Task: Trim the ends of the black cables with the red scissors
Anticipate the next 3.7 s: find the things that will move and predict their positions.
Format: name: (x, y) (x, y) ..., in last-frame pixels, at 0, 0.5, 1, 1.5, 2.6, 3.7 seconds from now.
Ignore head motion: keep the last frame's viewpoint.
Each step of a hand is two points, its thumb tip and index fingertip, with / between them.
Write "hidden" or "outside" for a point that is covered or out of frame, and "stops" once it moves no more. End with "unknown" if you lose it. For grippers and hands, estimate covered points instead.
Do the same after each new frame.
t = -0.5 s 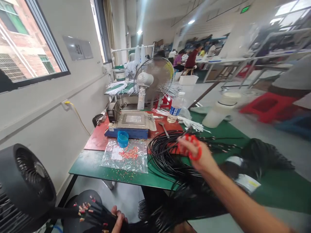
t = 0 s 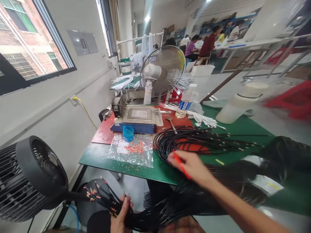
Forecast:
red scissors: (172, 175) (145, 205) (142, 203) (137, 191) (136, 196) (135, 195)
left hand: (129, 198)/(124, 195) (126, 197)/(127, 199) (126, 196)/(126, 198) (126, 199)/(125, 196) (126, 200)/(129, 206) (126, 200)/(129, 201)

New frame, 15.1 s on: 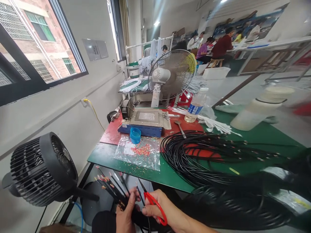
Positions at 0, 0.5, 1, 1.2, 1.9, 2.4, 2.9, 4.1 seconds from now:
red scissors: (153, 203) (150, 211) (153, 205) (153, 206) (154, 205) (154, 204) (151, 192) (145, 196)
left hand: (134, 193)/(133, 189) (134, 191)/(133, 193) (133, 191)/(134, 198) (132, 191)/(133, 195) (134, 190)/(135, 194) (136, 193)/(135, 193) (137, 199)/(135, 195) (133, 198)/(136, 201)
right hand: (142, 211)/(150, 211) (138, 213)/(150, 218) (145, 208)/(157, 212) (145, 208)/(159, 211) (146, 209)/(160, 212) (148, 206)/(162, 208) (139, 187)/(145, 201) (134, 188)/(139, 205)

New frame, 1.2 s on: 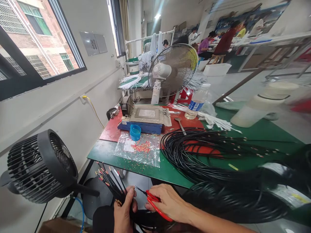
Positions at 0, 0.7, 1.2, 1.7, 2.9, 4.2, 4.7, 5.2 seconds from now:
red scissors: (153, 201) (154, 201) (154, 200) (151, 189) (145, 192) (145, 194) (145, 191) (145, 191)
left hand: (132, 187)/(134, 191) (135, 187)/(135, 190) (136, 189)/(135, 189) (137, 195)/(135, 191) (133, 194)/(136, 197) (134, 194)/(137, 202) (136, 195)/(139, 204) (136, 194)/(139, 200)
right hand: (145, 204)/(159, 207) (146, 205)/(160, 207) (148, 202)/(162, 203) (139, 184)/(146, 197) (134, 185)/(139, 201) (136, 189)/(139, 203) (135, 188)/(145, 201) (135, 186)/(143, 201)

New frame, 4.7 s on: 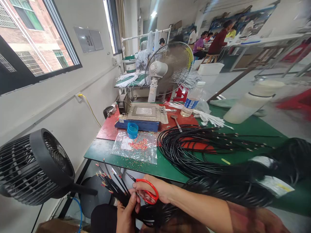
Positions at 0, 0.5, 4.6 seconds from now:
red scissors: (143, 188) (143, 187) (148, 100)
right hand: (133, 185)/(143, 197) (133, 183)/(141, 198) (147, 99)/(148, 103)

